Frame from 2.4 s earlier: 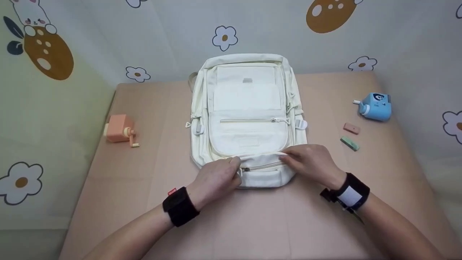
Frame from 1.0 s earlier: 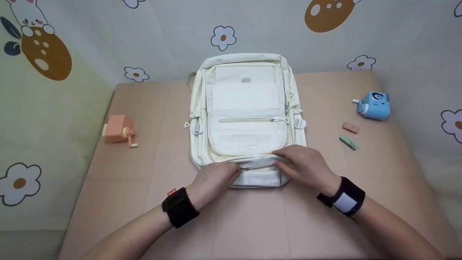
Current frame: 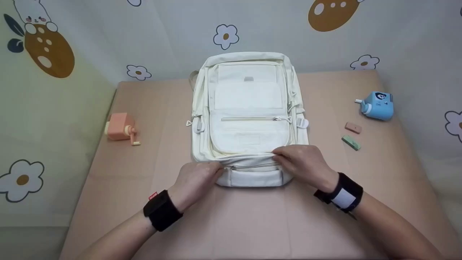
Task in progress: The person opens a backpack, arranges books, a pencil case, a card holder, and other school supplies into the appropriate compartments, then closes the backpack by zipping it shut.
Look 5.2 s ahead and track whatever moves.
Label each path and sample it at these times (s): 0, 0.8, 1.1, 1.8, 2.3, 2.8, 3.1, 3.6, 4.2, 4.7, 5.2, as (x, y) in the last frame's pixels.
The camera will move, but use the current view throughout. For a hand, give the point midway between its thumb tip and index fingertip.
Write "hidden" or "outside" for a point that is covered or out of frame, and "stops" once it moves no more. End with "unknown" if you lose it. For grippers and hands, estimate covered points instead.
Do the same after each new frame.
left hand: (219, 174) (218, 172) (218, 172) (198, 165) (190, 164) (192, 169) (196, 166) (189, 162) (182, 153) (182, 155) (182, 143)
right hand: (270, 159) (252, 160) (245, 160) (247, 160) (247, 161) (238, 165) (229, 168) (229, 166) (228, 168) stops

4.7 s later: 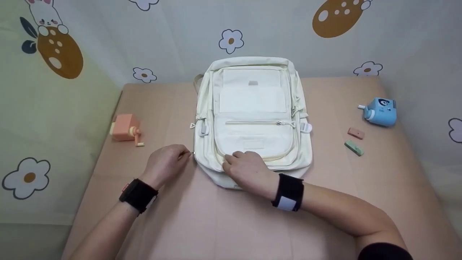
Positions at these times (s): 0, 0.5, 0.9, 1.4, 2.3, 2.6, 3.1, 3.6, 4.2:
left hand: (186, 157) (186, 145) (186, 135) (187, 129) (189, 132) (187, 127) (225, 143) (226, 146) (230, 147)
right hand: (229, 171) (229, 173) (228, 173) (227, 172) (229, 173) (228, 174) (227, 175) (282, 145) unknown

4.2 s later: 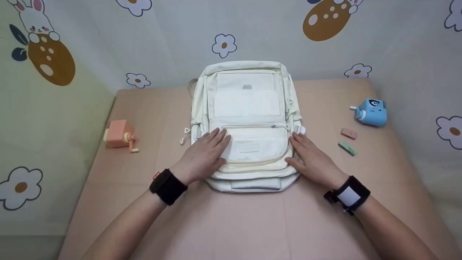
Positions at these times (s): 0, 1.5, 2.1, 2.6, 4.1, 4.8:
left hand: (225, 150) (272, 145) unknown

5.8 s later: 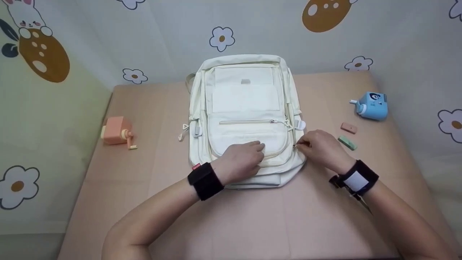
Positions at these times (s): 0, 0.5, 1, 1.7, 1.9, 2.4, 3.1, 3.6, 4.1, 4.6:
left hand: (252, 166) (250, 164) (250, 163) (239, 168) (236, 167) (239, 163) (236, 169) (225, 167) stops
right hand: (295, 148) (297, 152) (294, 159) (294, 161) (294, 161) (285, 170) (280, 170) (281, 172) (265, 172) (252, 172)

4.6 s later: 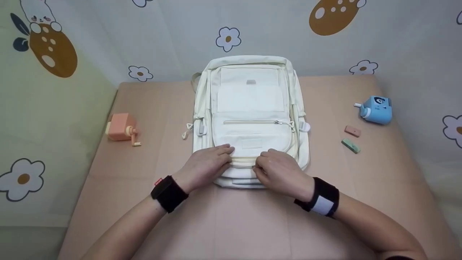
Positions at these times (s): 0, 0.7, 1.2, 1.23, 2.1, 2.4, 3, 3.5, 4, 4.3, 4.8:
left hand: (228, 165) (213, 160) (218, 159) (218, 159) (217, 159) (217, 159) (217, 159) (225, 177) (224, 172) (213, 165) (213, 165)
right hand: (256, 172) (256, 173) (241, 172) (239, 172) (246, 166) (265, 164) (266, 170) (267, 169) (265, 170) (266, 169) (261, 169)

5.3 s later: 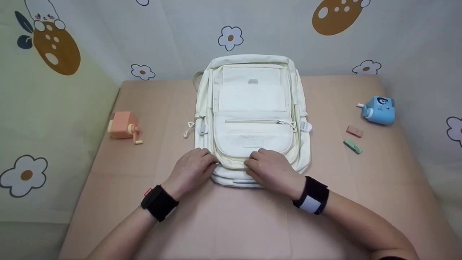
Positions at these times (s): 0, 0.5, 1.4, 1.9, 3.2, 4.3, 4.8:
left hand: (214, 166) (209, 158) (202, 147) (202, 147) (202, 115) (202, 113) (213, 117)
right hand: (245, 171) (245, 170) (242, 172) (231, 169) (232, 168) (255, 169) (272, 159)

